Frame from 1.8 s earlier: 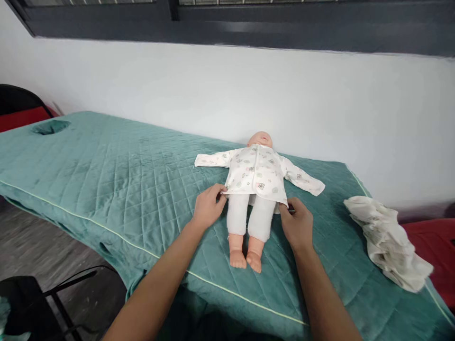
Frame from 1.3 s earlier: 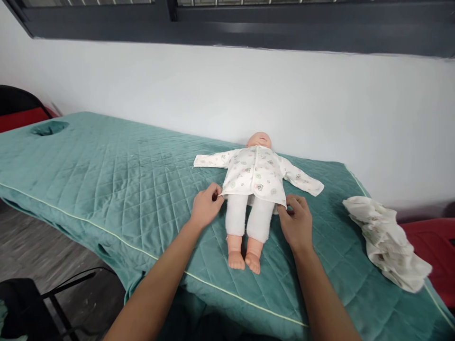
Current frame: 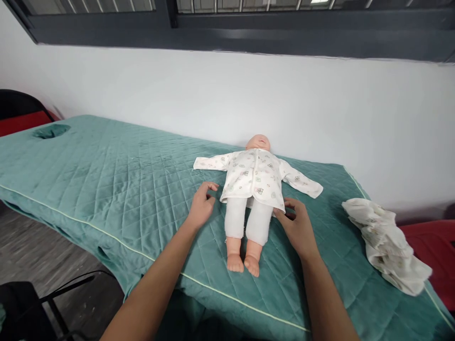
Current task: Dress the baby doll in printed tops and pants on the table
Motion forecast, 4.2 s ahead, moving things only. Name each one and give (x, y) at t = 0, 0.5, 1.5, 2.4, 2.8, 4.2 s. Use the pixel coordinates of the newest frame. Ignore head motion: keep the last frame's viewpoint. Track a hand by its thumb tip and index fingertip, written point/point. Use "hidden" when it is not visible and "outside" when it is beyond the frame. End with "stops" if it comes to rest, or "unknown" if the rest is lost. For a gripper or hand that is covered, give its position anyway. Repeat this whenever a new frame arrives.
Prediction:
white printed baby top: (255, 175) (255, 176) (255, 176) (253, 174) (256, 172) (266, 170)
left hand: (211, 199)/(217, 191) (205, 175)/(206, 162) (193, 169)/(196, 162) (226, 185)/(230, 181) (240, 202)/(245, 187) (230, 178)/(229, 183)
right hand: (276, 208)/(281, 204) (299, 179)/(297, 178) (326, 185)/(333, 181) (278, 214)/(285, 204) (278, 207)/(285, 195) (270, 191)/(270, 196)

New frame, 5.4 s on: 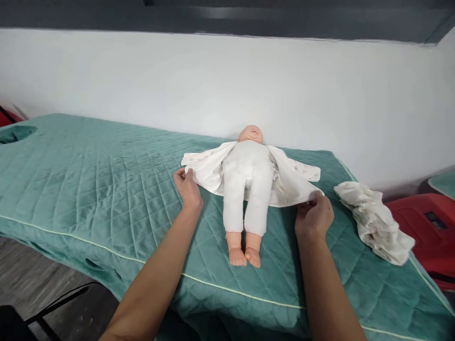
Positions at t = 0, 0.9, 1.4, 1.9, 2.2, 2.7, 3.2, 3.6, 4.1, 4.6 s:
white printed baby top: (283, 176) (292, 187) stops
white printed baby pants: (374, 221) (369, 208) (369, 226) hidden hidden (197, 247) (235, 230) (240, 237) (232, 237) (225, 245)
left hand: (191, 168)/(186, 170) (212, 183)/(213, 183) (236, 203)/(237, 199) unknown
right hand: (317, 189)/(318, 199) (367, 229)/(369, 223) (390, 190)/(386, 186) unknown

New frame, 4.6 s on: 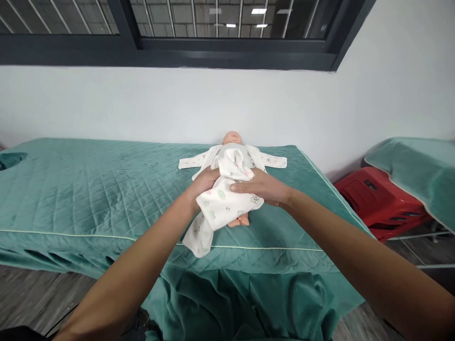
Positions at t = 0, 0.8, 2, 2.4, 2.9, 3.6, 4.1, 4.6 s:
white printed baby pants: (223, 198) (229, 198) (237, 226) (238, 229) (238, 228) (239, 223) (236, 218) (236, 222)
right hand: (230, 187)/(226, 183) (243, 174)/(234, 172) (246, 216)/(243, 215) (249, 217)/(247, 208) (255, 217)/(253, 209) (257, 211)/(248, 205) (252, 213)/(248, 205) (251, 211)/(246, 204)

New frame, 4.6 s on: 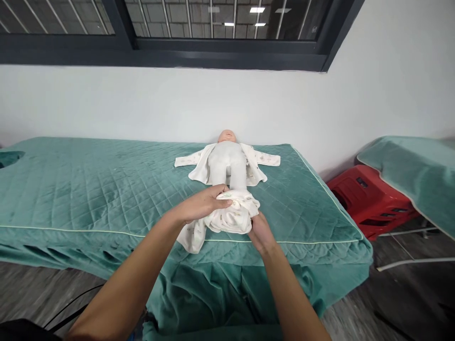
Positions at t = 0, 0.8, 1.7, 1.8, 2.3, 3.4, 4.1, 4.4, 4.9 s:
white printed baby pants: (227, 216) (228, 203) (241, 196) (239, 197) (234, 194) (224, 187) stops
left hand: (235, 200)/(232, 202) (233, 181)/(233, 184) (238, 197)/(243, 180) (237, 189)/(241, 178) (227, 177)/(232, 172) (226, 174)/(229, 172) (227, 181)/(229, 173) (225, 174)/(225, 174) (226, 177)/(228, 175)
right hand: (242, 206)/(238, 200) (247, 200)/(244, 191) unknown

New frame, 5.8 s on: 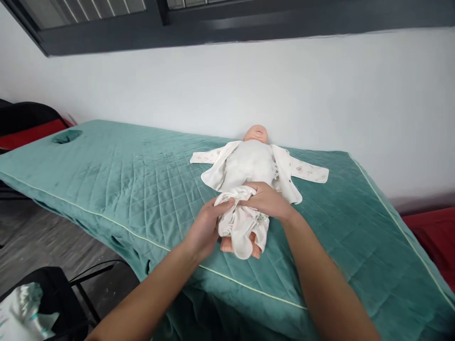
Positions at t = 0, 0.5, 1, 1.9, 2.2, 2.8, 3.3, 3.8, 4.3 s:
white printed baby pants: (242, 218) (243, 239) (234, 236) (232, 225) (234, 216) (238, 215) (240, 221) (242, 201) (241, 203)
left hand: (238, 198)/(243, 202) (230, 247)/(234, 240) (217, 232)/(213, 236) (214, 201)/(216, 198) (217, 191)/(221, 185) (220, 192)/(223, 190) (232, 197)/(231, 197) (237, 166)/(233, 171) (230, 161)/(227, 168)
right hand: (236, 203)/(239, 200) (242, 212)/(238, 215) (237, 217)/(239, 219) (231, 215)/(239, 211) (235, 199)/(240, 199) (248, 184)/(245, 186) (246, 206)/(245, 198) (268, 175)/(265, 173) (274, 167)/(278, 167)

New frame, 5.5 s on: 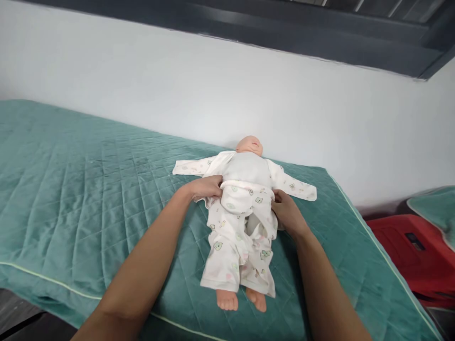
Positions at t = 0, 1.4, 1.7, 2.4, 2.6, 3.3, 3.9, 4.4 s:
baby doll: (245, 176) (248, 174) (247, 174) (249, 176) (249, 176) (248, 164) stops
right hand: (266, 201)/(265, 194) (265, 200)/(262, 195) (266, 197)/(267, 197) (264, 197)/(270, 197) (264, 193)/(269, 197) (266, 178)/(269, 185) (269, 192)/(270, 190) (267, 197)/(267, 196)

